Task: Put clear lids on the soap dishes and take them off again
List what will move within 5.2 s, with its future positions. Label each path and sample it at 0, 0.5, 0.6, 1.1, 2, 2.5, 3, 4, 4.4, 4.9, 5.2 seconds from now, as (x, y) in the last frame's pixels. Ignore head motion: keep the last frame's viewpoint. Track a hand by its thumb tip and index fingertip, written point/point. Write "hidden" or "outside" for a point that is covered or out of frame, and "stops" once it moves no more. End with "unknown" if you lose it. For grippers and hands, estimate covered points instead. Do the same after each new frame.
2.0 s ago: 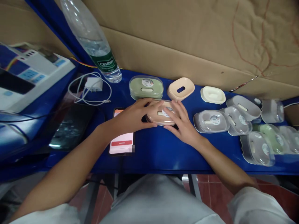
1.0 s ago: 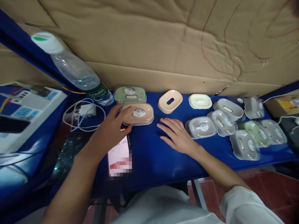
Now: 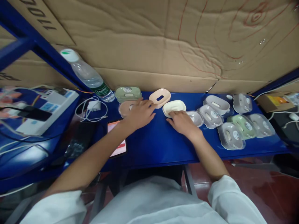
peach soap dish: (160, 98) (161, 98) (160, 99) (167, 110) (151, 134) (152, 135) (151, 136) (145, 128) (147, 128) (158, 108) (156, 103)
cream drain tray: (174, 108) (169, 112) (168, 113) (171, 119) hidden hidden hidden hidden hidden hidden hidden
gray oval soap dish: (194, 118) (194, 118) (194, 118) (194, 118) (194, 118) (194, 118) (194, 118) (194, 118) (194, 118) (194, 118) (183, 115)
gray oval soap dish: (217, 105) (217, 105) (217, 105) (217, 105) (215, 101) (203, 97) stops
clear lid with sticker: hidden hidden hidden hidden hidden (225, 109) (224, 107) (146, 127) (148, 126) (159, 106) (157, 101)
left hand: (153, 112)/(158, 106) (159, 107)/(162, 103) (160, 106)/(161, 103) (168, 117)/(169, 115) (148, 147)/(156, 138) (149, 149)/(155, 139) (150, 148)/(151, 145) (145, 137)/(144, 111) (144, 136)/(146, 114) (139, 129)/(143, 118) (138, 125)/(141, 121)
right hand: (167, 119)/(169, 116) (182, 125)/(174, 116) (183, 123)/(174, 115) (178, 118)/(174, 105) (223, 107)/(219, 103) (223, 113)/(217, 105) (220, 110)/(217, 102) (144, 139)/(140, 124) (145, 139)/(139, 126) (159, 116)/(155, 103) (169, 108)/(173, 95)

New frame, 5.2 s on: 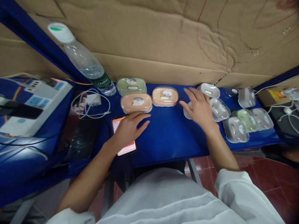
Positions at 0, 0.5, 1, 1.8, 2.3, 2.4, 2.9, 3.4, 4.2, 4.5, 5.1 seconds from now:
gray oval soap dish: (192, 110) (187, 97) (190, 97) stops
gray oval soap dish: (209, 91) (209, 91) (208, 91) (180, 135) (174, 138) (173, 138) (185, 119) (186, 119) (186, 118) (176, 128) (169, 135)
cream drain tray: hidden hidden hidden (181, 143) (176, 146) (176, 147) (173, 149) (174, 146) (172, 140) (168, 143) hidden
clear lid with sticker: (232, 93) (232, 93) (232, 93) (232, 93) (232, 93) (232, 93) (232, 93) (226, 93) (212, 93) stops
left hand: (148, 121)/(151, 116) (144, 117)/(146, 115) (144, 117)/(146, 115) (178, 145)/(167, 122) (176, 151)/(161, 129) (175, 152)/(160, 130) (163, 162)/(169, 149) (163, 158)/(169, 146) (162, 152)/(166, 138) (164, 150)/(162, 131) (166, 148)/(167, 136)
right hand: (180, 102)/(183, 89) (184, 97)/(188, 84) (202, 95)/(202, 90) (185, 142)/(183, 135) (179, 148)/(176, 145) (179, 148)/(176, 145) (181, 131)/(178, 128) (217, 91)/(222, 88) (193, 123)/(188, 115) (182, 136)/(175, 134) (183, 141)/(173, 141)

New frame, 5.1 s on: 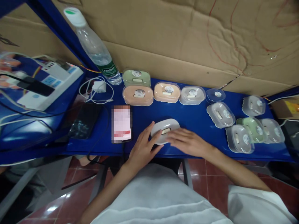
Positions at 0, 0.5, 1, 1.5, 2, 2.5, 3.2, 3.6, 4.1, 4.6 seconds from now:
peach soap dish: (167, 92) (167, 92) (167, 92) (167, 92) (167, 92) (167, 92) (167, 92) (167, 106) (166, 111) (165, 116)
gray oval soap dish: (165, 131) (165, 131) (166, 130) (163, 133) (167, 136) (179, 103) (165, 78) (164, 86) (167, 91) (164, 91)
clear lid with sticker: (168, 90) (168, 90) (168, 90) (168, 90) (168, 90) (168, 90) (168, 90) (168, 104) (167, 109) (167, 114)
clear lid with sticker: (216, 95) (216, 94) (225, 89) (163, 132) (168, 134) (180, 101) (166, 75) (164, 83) (168, 88) (164, 89)
left hand: (161, 143)/(163, 131) (159, 142)/(160, 128) (158, 142)/(156, 125) (159, 143)/(154, 123) (161, 146)/(159, 126) (157, 142)/(157, 126) (157, 142)/(161, 136) (167, 131)/(170, 118) (168, 129)/(172, 117) (166, 134)/(172, 121)
right hand: (178, 139)/(169, 137) (219, 99)/(212, 91) (217, 100)/(223, 84) (165, 147)/(158, 127) (170, 148)/(165, 128) (177, 118)/(180, 93) (164, 86)/(166, 68) (164, 91)/(165, 79) (170, 95)/(168, 83) (167, 100)/(162, 88)

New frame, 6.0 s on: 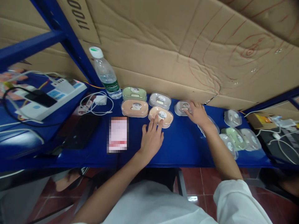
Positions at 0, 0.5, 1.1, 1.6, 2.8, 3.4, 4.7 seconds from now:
peach soap dish: (161, 117) (165, 113) (165, 113) (165, 113) (165, 113) (165, 113) (164, 124)
gray scalloped soap dish: (209, 127) (206, 125) (177, 139) (166, 143) (185, 130) (183, 129) (195, 123)
gray scalloped soap dish: (229, 146) (229, 146) (223, 142) (189, 124) (210, 110) stops
clear lid with sticker: hidden (207, 123) (178, 138) (161, 129) (169, 124) hidden hidden
clear lid with sticker: (230, 146) (230, 146) (225, 140) (191, 123) (207, 117) (207, 117) hidden
cream drain tray: hidden hidden hidden hidden (182, 145) (176, 139) hidden
left hand: (161, 131)/(163, 120) (168, 141)/(170, 127) (172, 149)/(176, 137) (157, 142)/(157, 128) (180, 140)/(186, 137) (175, 142)/(177, 127) (163, 133)/(166, 128)
right hand: (183, 110)/(184, 101) (202, 118)/(207, 111) (215, 144)/(224, 135) (195, 129)/(191, 120) (194, 134)/(191, 125) (174, 144)/(175, 129) (170, 120)/(166, 115)

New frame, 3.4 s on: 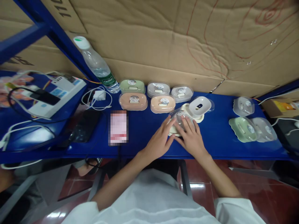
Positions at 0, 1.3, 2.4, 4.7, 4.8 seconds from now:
peach soap dish: (163, 104) (161, 116) (181, 95) hidden (203, 113)
cream drain tray: hidden hidden (166, 122) (158, 123) (158, 123)
gray oval soap dish: (182, 94) (182, 94) hidden (183, 95) (188, 93)
gray scalloped soap dish: (181, 120) (194, 114) stops
cream drain tray: (175, 131) hidden (185, 119) stops
left hand: (173, 134)/(175, 119) (162, 125)/(165, 120) (167, 136)/(172, 129) (143, 131)/(149, 128) (134, 115)/(140, 109)
right hand: (174, 136)/(173, 121) (168, 111)/(165, 107) (184, 105)/(183, 99) (188, 94)/(182, 92) (173, 92)/(167, 85)

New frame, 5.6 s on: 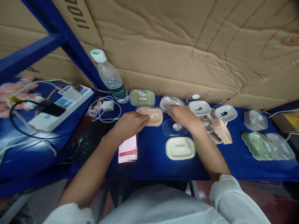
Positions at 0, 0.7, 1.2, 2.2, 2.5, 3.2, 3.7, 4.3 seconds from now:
pink soap dish: (150, 116) (156, 117) (163, 117) (157, 124) (157, 121) (177, 103) stops
gray oval soap dish: (172, 100) (176, 98) (192, 102) (195, 116) stops
green oval soap dish: (142, 98) (142, 98) (142, 98) (148, 108) (147, 107) (156, 107) (157, 112) (158, 106)
clear lid with sticker: (142, 95) (142, 95) (142, 95) (145, 103) (146, 101) (150, 99) stops
clear lid with sticker: (149, 113) (155, 113) (161, 112) hidden hidden hidden hidden hidden
left hand: (146, 118)/(147, 119) (152, 123)/(156, 121) (158, 124)/(161, 121) (145, 106)/(144, 98) (145, 111)/(146, 108) (148, 110)/(151, 109) (151, 112)/(151, 112) (152, 117)/(153, 110)

